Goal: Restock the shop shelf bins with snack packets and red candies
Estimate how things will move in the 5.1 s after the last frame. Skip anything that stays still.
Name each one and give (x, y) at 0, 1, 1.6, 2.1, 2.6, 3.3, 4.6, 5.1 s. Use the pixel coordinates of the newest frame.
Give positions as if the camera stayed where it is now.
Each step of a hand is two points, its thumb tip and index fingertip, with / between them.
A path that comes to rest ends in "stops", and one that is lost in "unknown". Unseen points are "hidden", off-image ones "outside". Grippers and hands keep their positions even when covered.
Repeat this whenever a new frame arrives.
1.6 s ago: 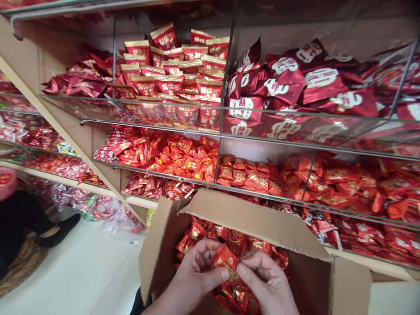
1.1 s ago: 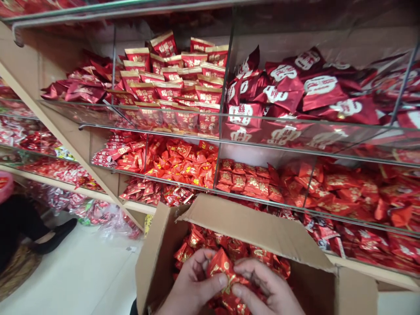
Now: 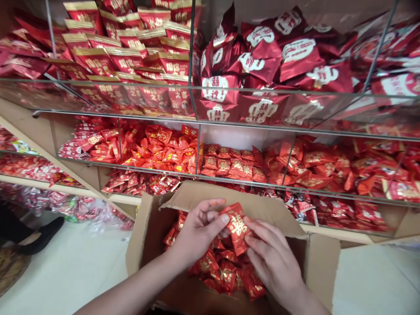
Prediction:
red candy packet with gold print: hidden hidden hidden hidden hidden hidden (241, 242) (230, 252)
left hand: (231, 218)/(226, 205) (239, 171)/(238, 163) (240, 169)/(239, 163) (244, 163)/(246, 153) (251, 163)/(250, 155) (250, 167)/(248, 157) (217, 253)/(222, 242) (232, 247)/(231, 234)
right hand: (249, 246)/(241, 239) (250, 174)/(250, 175) (248, 177)/(243, 166) (249, 157)/(248, 155) unknown

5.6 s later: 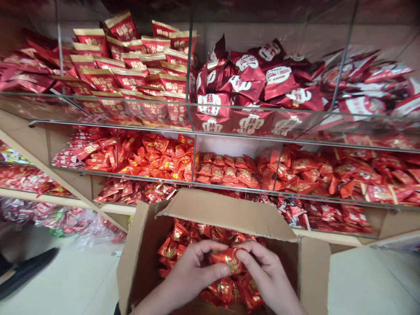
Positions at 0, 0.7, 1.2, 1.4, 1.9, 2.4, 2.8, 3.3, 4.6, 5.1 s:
red candy packet with gold print: (228, 260) (241, 237) (265, 199) (254, 173) (242, 176) hidden hidden hidden hidden hidden
left hand: (231, 266)/(229, 251) (240, 235)/(233, 235) (246, 180)/(246, 184) (245, 180)/(249, 172) (242, 181)/(243, 172) (241, 182)/(241, 173) (240, 184)/(245, 178) (236, 173)/(238, 165) (219, 183)/(215, 174) (215, 178)/(214, 175)
right hand: (239, 254)/(235, 259) (250, 242)/(251, 232) (269, 210)/(268, 201) (262, 176)/(261, 177) (246, 183)/(250, 178) (246, 180)/(247, 177) (248, 173)/(247, 174) (249, 174)/(247, 173) (227, 180)/(227, 175) (227, 180)/(228, 177)

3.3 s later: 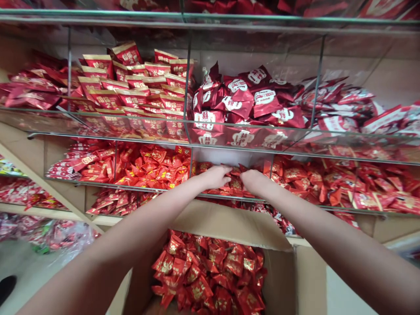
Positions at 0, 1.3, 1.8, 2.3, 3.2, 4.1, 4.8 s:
red candy packet with gold print: hidden hidden hidden hidden hidden (228, 289) (224, 301)
left hand: (232, 182)/(234, 174) (216, 192)/(212, 184) (212, 187)/(211, 184) unknown
right hand: (245, 184)/(243, 182) (224, 190)/(224, 185) (223, 189)/(225, 186) (223, 239)/(220, 243) (243, 295)/(239, 306) (236, 293)/(232, 281) (243, 304)/(234, 298)

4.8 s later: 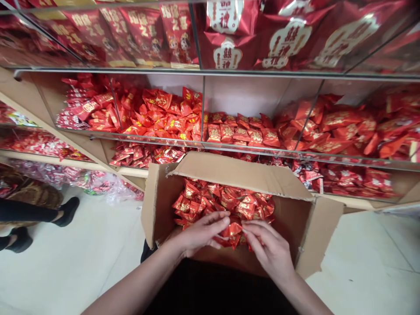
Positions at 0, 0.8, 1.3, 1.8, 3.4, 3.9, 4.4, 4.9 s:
red candy packet with gold print: (232, 230) (222, 215) (224, 210) (236, 189) (213, 130) hidden hidden hidden
left hand: (229, 218)/(232, 215) (229, 227)/(225, 208) (222, 213)/(223, 212) (210, 201)/(214, 185) (222, 119)/(218, 122) (200, 199)/(207, 208) (215, 240)/(222, 239) (231, 217)/(234, 213)
right hand: (250, 233)/(241, 229) (239, 210)/(238, 220) unknown

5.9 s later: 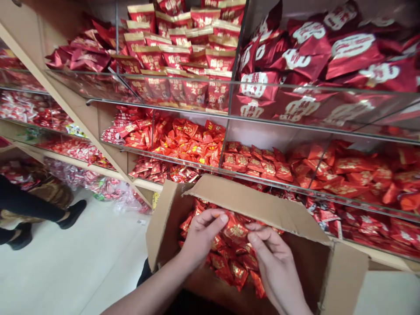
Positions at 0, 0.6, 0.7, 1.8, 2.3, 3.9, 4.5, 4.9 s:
red candy packet with gold print: (236, 229) (234, 219) (228, 220) (267, 204) (247, 161) hidden hidden hidden
left hand: (228, 219)/(229, 219) (224, 211)/(226, 204) (227, 216)/(225, 204) (230, 193)/(233, 183) (241, 164)/(246, 162) (246, 181)/(253, 183) (240, 254)/(248, 241) (263, 244)/(264, 229)
right hand: (252, 239)/(253, 243) (244, 248)/(237, 243) (241, 253)/(238, 241) (263, 210)/(264, 198) (247, 169)/(244, 166) unknown

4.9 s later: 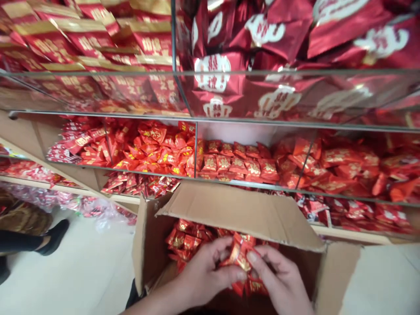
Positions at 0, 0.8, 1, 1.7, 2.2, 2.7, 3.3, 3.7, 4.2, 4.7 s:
red candy packet with gold print: (239, 255) (237, 265) (243, 259) (236, 264) (254, 255) (242, 175) (237, 173) (248, 173) hidden hidden
left hand: (249, 279)/(251, 252) (232, 256)/(241, 268) (234, 244)/(245, 274) (235, 264)/(236, 255) (250, 269)/(257, 240) (231, 173)/(230, 177) (233, 179)/(237, 176) (234, 179)/(242, 175) (221, 278)/(236, 261) (230, 260)/(234, 245)
right hand: (250, 259)/(242, 263) (250, 270)/(243, 254) (255, 267)/(246, 242) (247, 257)/(249, 267) (269, 265)/(257, 258) (252, 181)/(255, 180) (254, 258)/(247, 259) (253, 264)/(244, 244) (248, 271)/(243, 276) (249, 266)/(241, 267)

